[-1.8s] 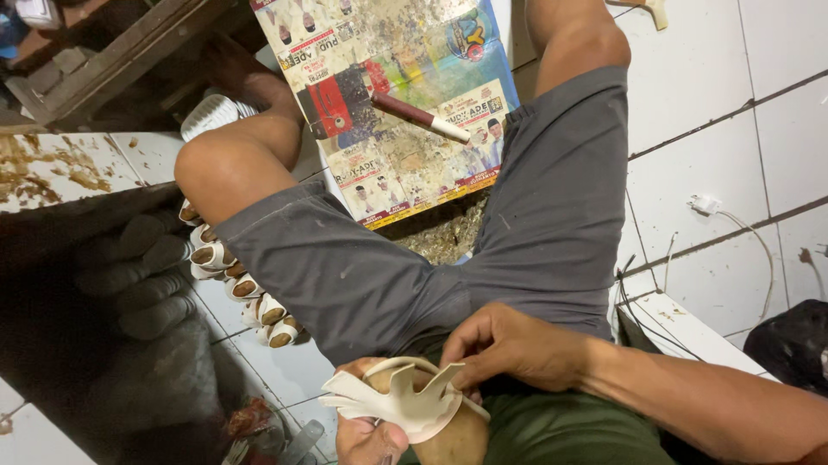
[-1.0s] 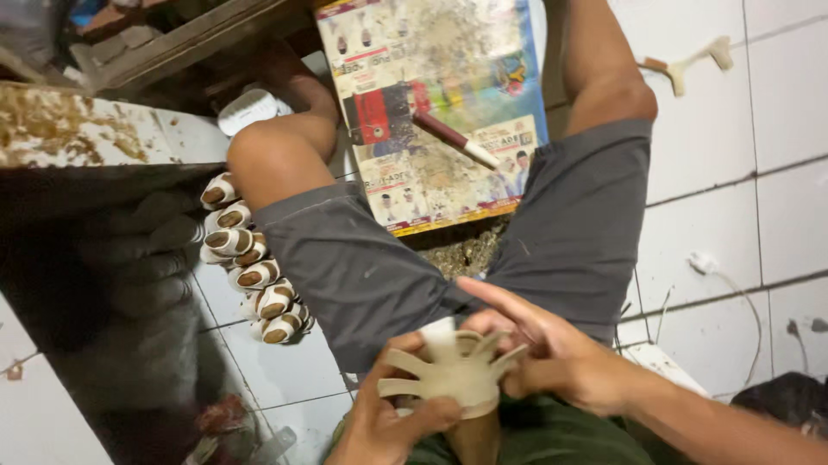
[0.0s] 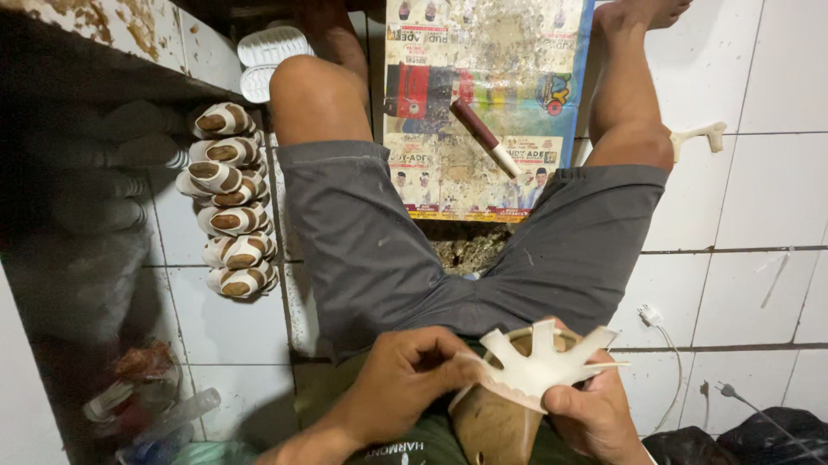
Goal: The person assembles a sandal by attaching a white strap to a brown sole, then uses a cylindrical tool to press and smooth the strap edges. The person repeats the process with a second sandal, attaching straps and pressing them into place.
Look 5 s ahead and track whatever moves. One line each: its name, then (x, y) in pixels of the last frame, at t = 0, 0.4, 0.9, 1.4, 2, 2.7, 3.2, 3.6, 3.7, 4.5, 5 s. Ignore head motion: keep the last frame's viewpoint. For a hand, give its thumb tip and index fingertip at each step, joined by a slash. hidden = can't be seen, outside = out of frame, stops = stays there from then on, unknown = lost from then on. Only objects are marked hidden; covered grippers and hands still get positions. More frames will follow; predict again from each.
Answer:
small sandal with white toe straps on a brown shoe last: (512, 394) (496, 356) (472, 333) (464, 332) (511, 388) (519, 427) (473, 382) (472, 402) (473, 401) (468, 409) (471, 410)
left hand: (473, 368)/(474, 369) (450, 327)/(462, 325) (429, 310)/(455, 298) (429, 307)/(452, 286) (478, 345)/(484, 354) (499, 408)/(539, 303) (467, 410)/(460, 309) (476, 400)/(471, 353) (478, 403)/(474, 356) (473, 424)/(472, 368) (470, 421)/(468, 371)
right hand: (555, 391)/(528, 338) (523, 348)/(504, 298) (488, 331)/(473, 283) (484, 330)/(470, 280) (562, 364)/(521, 316) (573, 440)/(530, 369) (480, 415)/(487, 292) (522, 364)/(521, 342) (518, 352)/(527, 345) (482, 347)/(483, 359) (512, 372)/(497, 349)

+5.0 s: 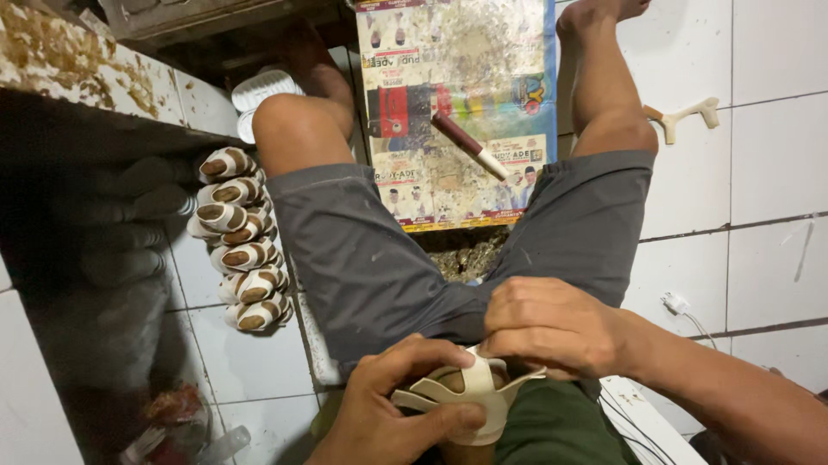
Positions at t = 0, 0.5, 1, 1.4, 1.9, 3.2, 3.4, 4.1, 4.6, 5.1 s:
small sandal with white toe straps on a brown shoe last: (471, 406) (471, 414) (487, 455) (468, 431) (428, 404) (440, 415) (446, 400) (456, 415) (471, 399) (486, 400)
left hand: (473, 417)/(468, 368) (473, 443)/(459, 378) outside/(466, 444) (462, 457)/(455, 393) (405, 410)/(404, 359) (429, 433)/(425, 371) (439, 406)/(434, 360) (448, 432)/(446, 368) (468, 416)/(438, 320) (443, 375)/(446, 383)
right hand: (506, 362)/(488, 340) (526, 399)/(495, 378) outside/(504, 441) (517, 417)/(483, 396) (458, 371)/(444, 349) (459, 384)/(389, 310) (502, 376)/(471, 324) (476, 369)/(483, 377) (511, 366)/(496, 283) (523, 391)/(501, 340)

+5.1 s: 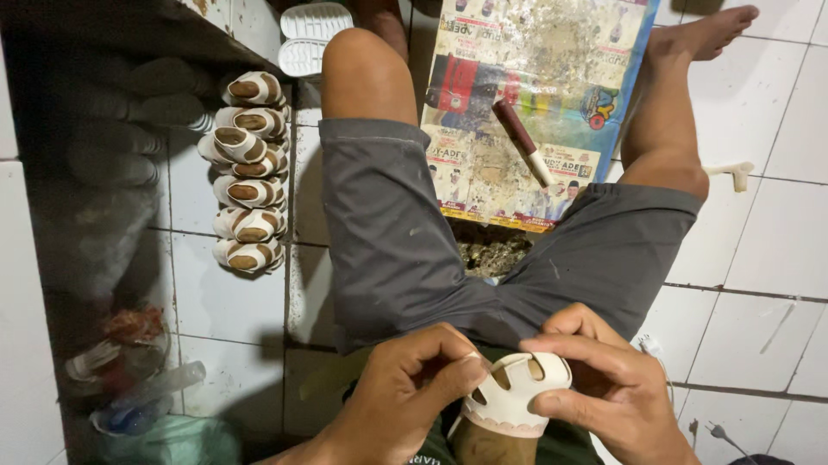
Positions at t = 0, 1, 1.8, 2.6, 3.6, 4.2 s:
small sandal with white toe straps on a brown shoe last: (510, 408) (515, 411) (508, 404) (479, 312) (509, 185) (469, 181)
left hand: (477, 373)/(474, 381) (511, 432)/(502, 399) (503, 381)/(505, 349) (464, 321)/(479, 293) (506, 197)/(508, 135) (487, 191)/(476, 141)
right hand: (545, 407)/(531, 350) (533, 432)/(536, 312) (538, 427)/(568, 295) (506, 330)/(518, 258) (525, 260)/(553, 223) (712, 217)/(735, 205)

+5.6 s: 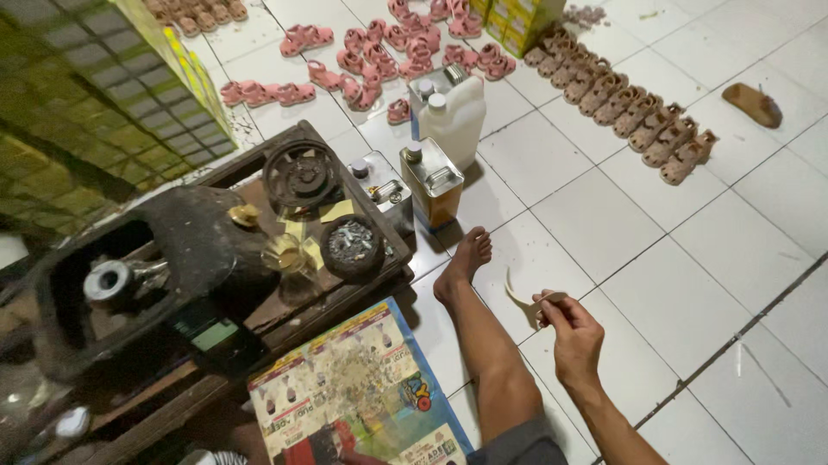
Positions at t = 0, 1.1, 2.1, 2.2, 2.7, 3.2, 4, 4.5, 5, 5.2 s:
white Y-shaped ankle strap: (532, 307) outside outside outside outside outside outside outside outside outside
left hand: (409, 438)/(422, 420) outside outside outside outside outside outside outside outside outside
right hand: (544, 294)/(541, 280) outside outside outside outside outside outside outside outside outside

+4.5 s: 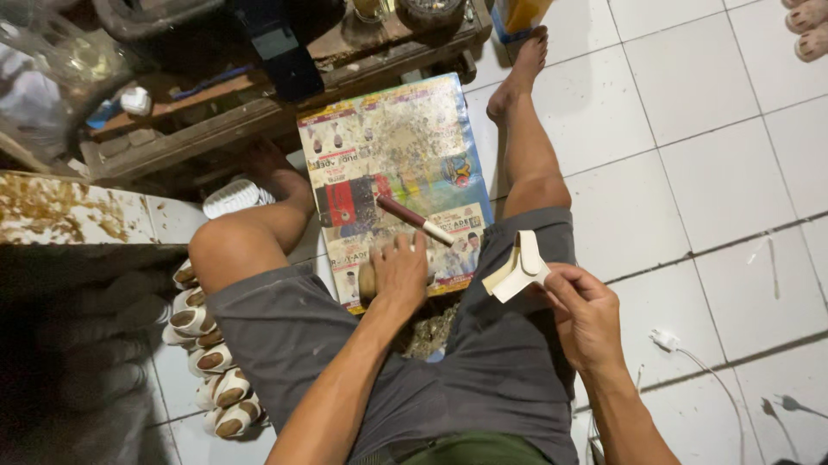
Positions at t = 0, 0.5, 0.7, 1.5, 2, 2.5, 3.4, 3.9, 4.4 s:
small sandal with white toe straps on a brown shoe last: (388, 278) (372, 252) (375, 261) (399, 293) (393, 302) (384, 315) (380, 332) (378, 331) (413, 259)
white Y-shaped ankle strap: (519, 269) (483, 258) (483, 270) (425, 286) (418, 297) (409, 303) (408, 326) (402, 320) (432, 291)
left hand: (423, 265)/(422, 219) (351, 251)/(358, 222) (356, 261)/(367, 240) (404, 308)/(388, 269) (403, 324)/(394, 286) (388, 335)/(377, 294) (391, 362)/(376, 311) (379, 345)/(368, 307) (427, 311)/(402, 286)
right hand: (549, 270)/(541, 260) (509, 267)/(506, 265) (509, 284)/(511, 277) (430, 343)/(439, 291) (434, 343)/(438, 299) (419, 360)/(424, 310) (425, 367)/(423, 331) (411, 371)/(414, 328) (459, 293)/(451, 273)

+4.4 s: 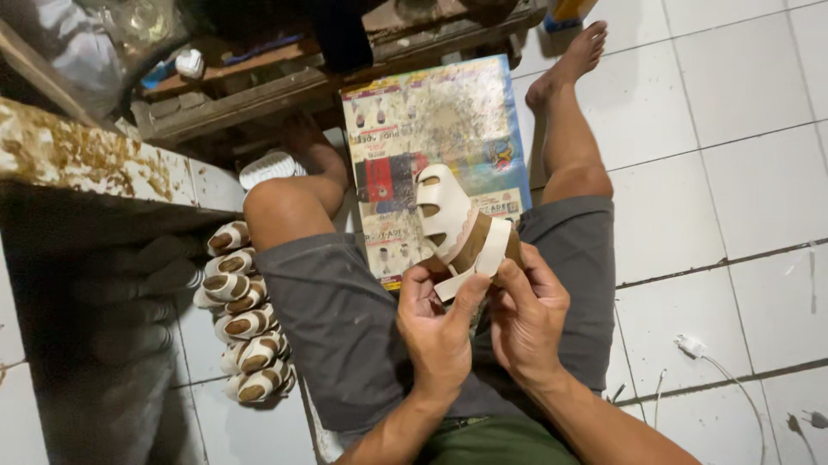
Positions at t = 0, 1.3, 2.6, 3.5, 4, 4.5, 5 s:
small sandal with white toe straps on a brown shoe last: (463, 232) (338, 282) (345, 285) (368, 312) (376, 320) (394, 296) (416, 242)
white Y-shaped ankle strap: (481, 265) (342, 287) (348, 289) (364, 328) (370, 336) (367, 326) (413, 251)
left hand: (478, 282)/(451, 258) (342, 292)/(329, 281) (349, 289)/(340, 278) (369, 349)/(350, 330) (372, 354)/(349, 338) (370, 349)/(353, 325) (360, 298)/(415, 270)
right hand: (508, 270)/(500, 250) (365, 293)/(349, 257) (351, 278)/(357, 264) (369, 335)/(361, 261) (372, 307)/(356, 281) (399, 276)/(363, 245) (375, 195)/(372, 212)

